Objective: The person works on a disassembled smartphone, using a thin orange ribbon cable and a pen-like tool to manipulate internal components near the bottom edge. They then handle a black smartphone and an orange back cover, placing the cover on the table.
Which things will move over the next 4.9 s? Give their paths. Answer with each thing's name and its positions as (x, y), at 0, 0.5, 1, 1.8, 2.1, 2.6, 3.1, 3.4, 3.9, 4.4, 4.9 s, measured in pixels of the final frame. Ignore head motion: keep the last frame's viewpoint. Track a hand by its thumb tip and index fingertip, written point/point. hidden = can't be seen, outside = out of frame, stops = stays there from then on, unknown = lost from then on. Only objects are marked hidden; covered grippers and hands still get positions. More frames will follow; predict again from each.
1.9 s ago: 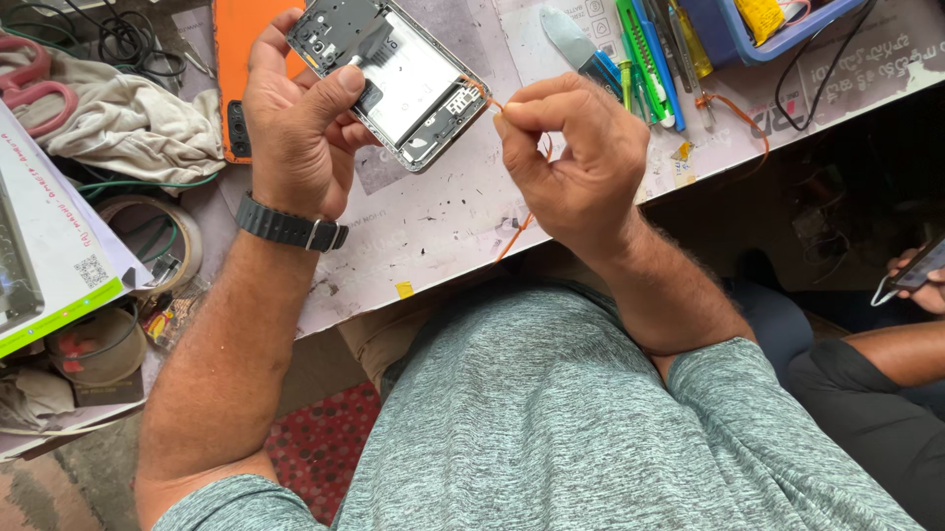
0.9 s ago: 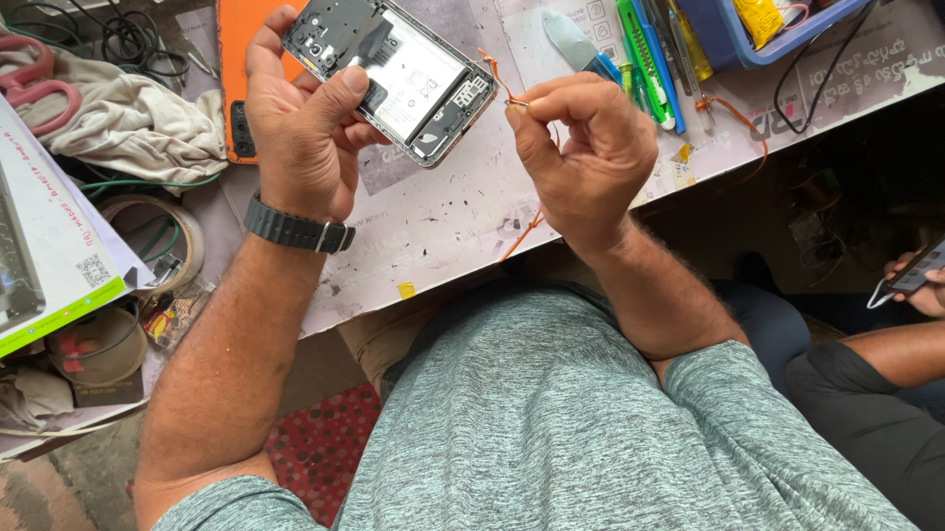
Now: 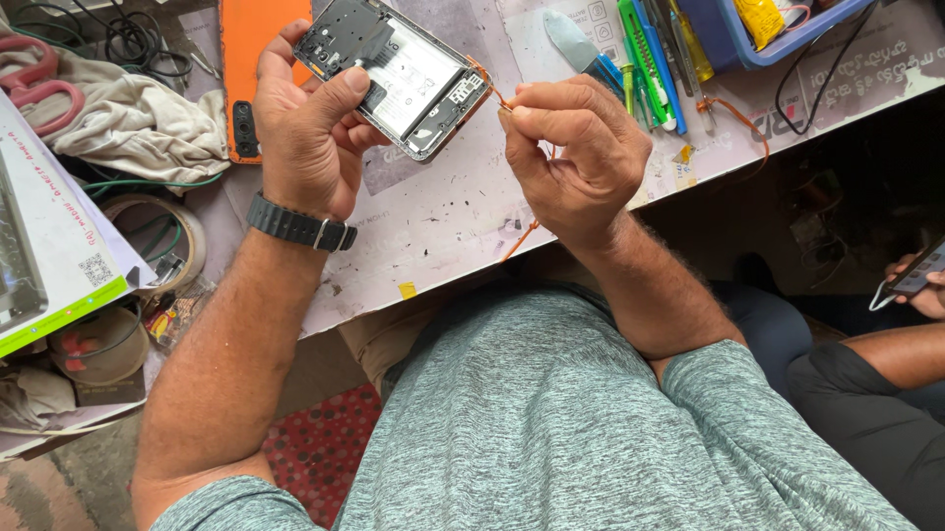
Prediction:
smartphone without back cover: (393, 69) (390, 75) (383, 68) (365, 85) (355, 83) (354, 58) (391, 71) (381, 71) (376, 75) stops
ejector pin on thin orange string: (503, 105) (498, 104) (526, 93) (466, 96) (498, 106) (528, 124) (431, 137) (428, 144) (425, 145) (430, 145) (437, 139)
left hand: (354, 75)/(308, 23) (351, 77)/(316, 26) (338, 72)/(299, 17) (317, 34)/(387, 45) (278, 34)/(336, 27) (289, 7)/(347, 4) (335, 24)/(384, 20) (326, 27)/(379, 21) (318, 26)/(375, 22) (318, 29)/(374, 22) (298, 26)/(368, 18)
right hand: (499, 109)/(520, 121) (495, 109)/(516, 121) (533, 106)/(525, 105) (458, 134)/(457, 108) (490, 127)/(494, 114) (519, 140)/(531, 128) (437, 140)/(455, 134) (433, 147)/(451, 144) (429, 150)/(446, 146) (437, 148)/(452, 147) (443, 145)/(457, 151)

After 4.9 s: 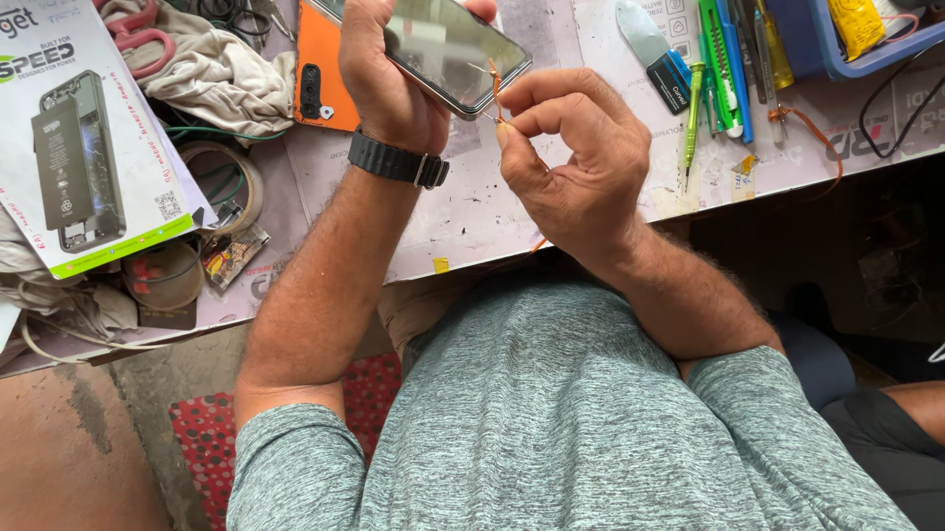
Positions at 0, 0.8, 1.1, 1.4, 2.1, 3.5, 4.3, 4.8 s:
smartphone without back cover: (443, 44) (451, 54) (444, 56) (452, 58) (458, 63) (459, 49) (460, 54) (464, 61)
ejector pin on thin orange string: (501, 118) (499, 126) (497, 127) (500, 131) (496, 134) (538, 131) (530, 136) (532, 146)
left hand: outside (386, 4)/(443, 14) (373, 5)/(412, 22) outside/(453, 12) (380, 1)/(458, 13) outside outside/(462, 3) outside/(470, 4)
right hand: (505, 125)/(520, 132) (502, 131)/(517, 142) (501, 135)/(517, 145) (498, 134)/(516, 145) (501, 140)/(515, 151) (546, 146)/(541, 101) (542, 152)/(543, 151) (536, 147)/(535, 108)

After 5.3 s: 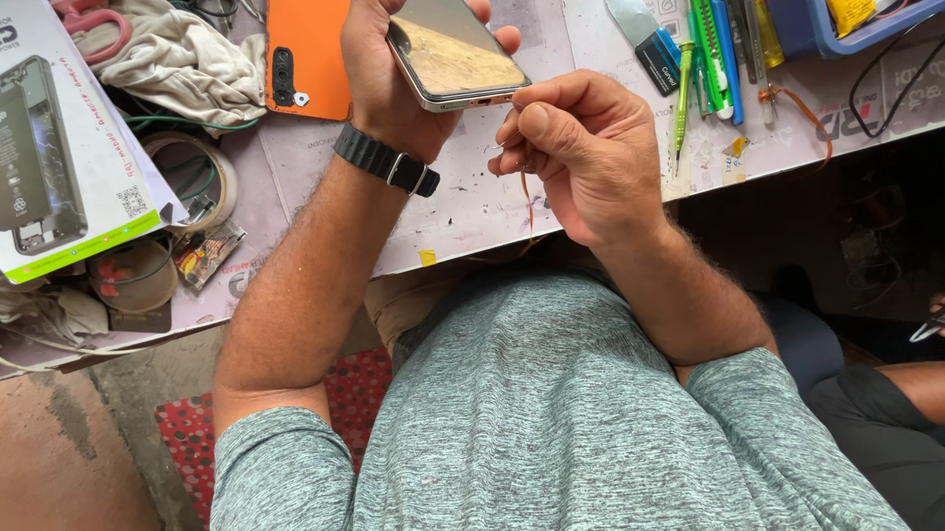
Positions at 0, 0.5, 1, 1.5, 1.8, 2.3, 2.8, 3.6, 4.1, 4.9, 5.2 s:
smartphone without back cover: (449, 47) (453, 51) (457, 48) (438, 44) (439, 45) (439, 50) (436, 53) (440, 62) (438, 64) (434, 57) (441, 59)
ejector pin on thin orange string: (523, 159) (475, 116) (476, 115) (473, 120) (481, 121) (477, 122) (481, 124) (496, 142) (494, 131) (495, 125) (508, 136)
left hand: outside outside outside outside outside outside outside/(432, 3) (416, 28)/(396, 21) (396, 14)/(397, 10) (409, 18)/(396, 7) (410, 24)/(406, 22)
right hand: (544, 113)/(525, 105) (475, 133)/(488, 126) (478, 125)/(492, 123) (469, 141)/(487, 124) (478, 142)/(497, 124) (472, 133)/(492, 126) (482, 133)/(499, 135) (499, 137)/(512, 142) (491, 136)/(507, 139) (488, 135)/(506, 135) (505, 141)/(521, 144)

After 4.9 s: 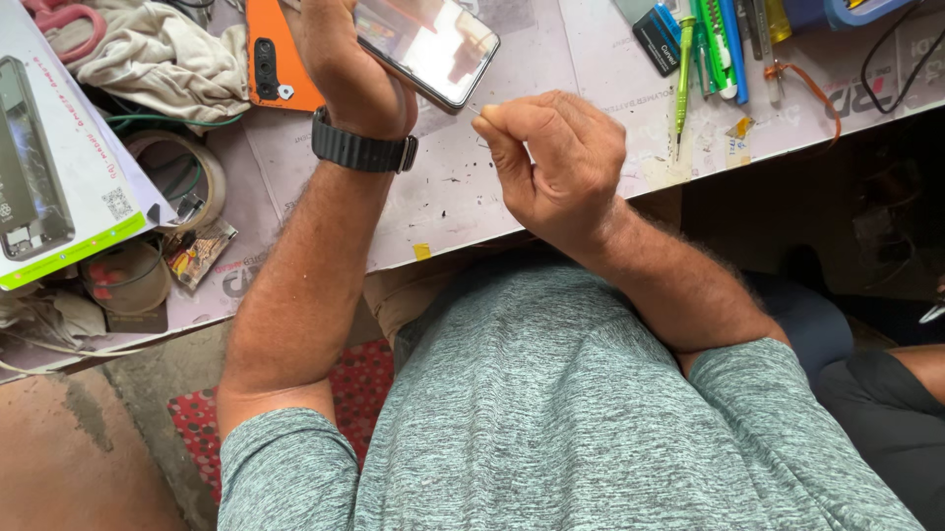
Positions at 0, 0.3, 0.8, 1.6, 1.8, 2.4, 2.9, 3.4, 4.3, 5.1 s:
smartphone without back cover: (416, 37) (424, 40) (401, 25) (453, 36) (456, 33) (460, 35) (461, 43) (342, 70) (335, 35) (407, 14)
ejector pin on thin orange string: (478, 112) (492, 123) (566, 110) (621, 136) stops
left hand: outside (389, 2)/(385, 0) outside outside outside outside outside (323, 14)/(367, 35) (333, 14)/(355, 43) outside
right hand: (474, 121)/(492, 121) (492, 127)/(509, 130) (565, 84)/(579, 72) (486, 80)/(509, 53) (484, 83)/(512, 53) (488, 90)/(516, 56) (493, 79)/(522, 49) unknown

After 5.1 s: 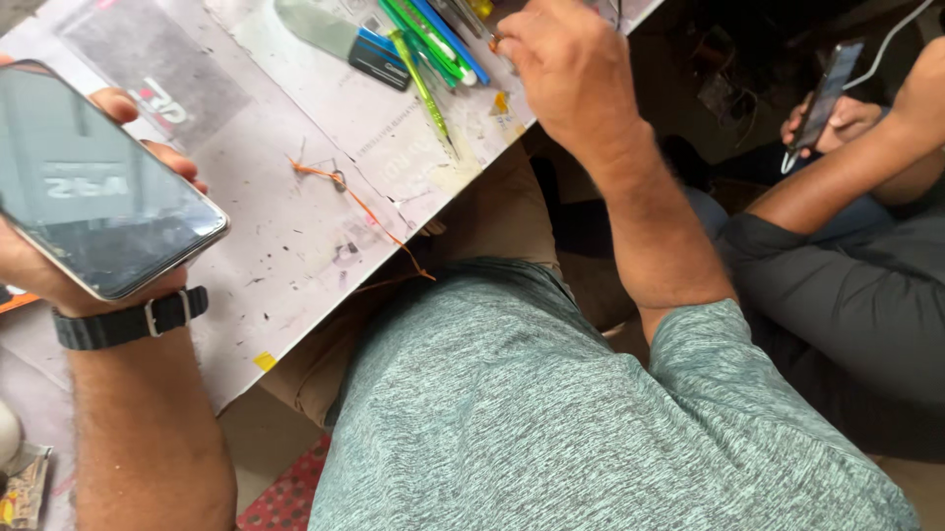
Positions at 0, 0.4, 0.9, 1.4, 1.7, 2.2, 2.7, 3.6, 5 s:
smartphone without back cover: (89, 177) (92, 182) (91, 182) (131, 188) (127, 186) (130, 188) (123, 185) (129, 185) (140, 191)
clear pen with orange ribbon: (472, 19) (480, 25) (465, 52) (340, 86) (328, 91) (341, 165) (316, 247) (302, 268) (303, 292)
left hand: outside/(86, 121) outside/(61, 108) outside/(67, 125) outside/(99, 124) outside/(103, 121) outside/(82, 132) outside/(64, 132) outside/(63, 134) outside/(58, 141)
right hand: (506, 41)/(506, 27) (490, 55)/(504, 49) (441, 109)/(422, 92) (292, 145)/(274, 142) (267, 149)/(273, 153) (243, 224)/(247, 185) (181, 267)/(192, 251) (169, 275)/(172, 269) (207, 316)/(190, 276)

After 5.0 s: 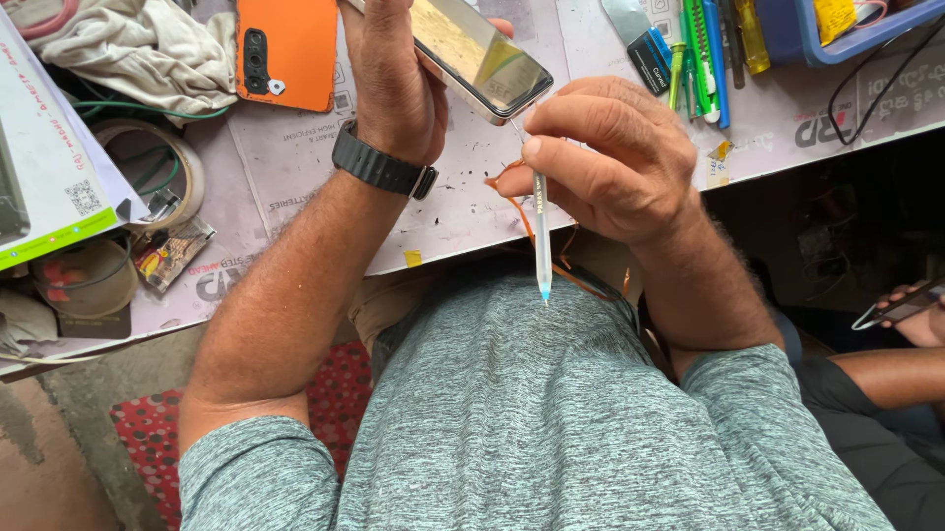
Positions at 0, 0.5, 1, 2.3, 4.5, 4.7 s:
smartphone without back cover: (464, 50) (459, 51) (488, 33) (497, 53) hidden (488, 50)
clear pen with orange ribbon: (540, 215) (604, 187) (618, 197) (578, 203) (613, 198) (622, 193)
left hand: outside outside outside outside/(484, 8) unknown
right hand: (489, 189)/(533, 149) (504, 177)/(544, 131) (521, 176)/(562, 136) (528, 141)/(545, 135) (533, 166)/(545, 159) (531, 158)/(563, 157)

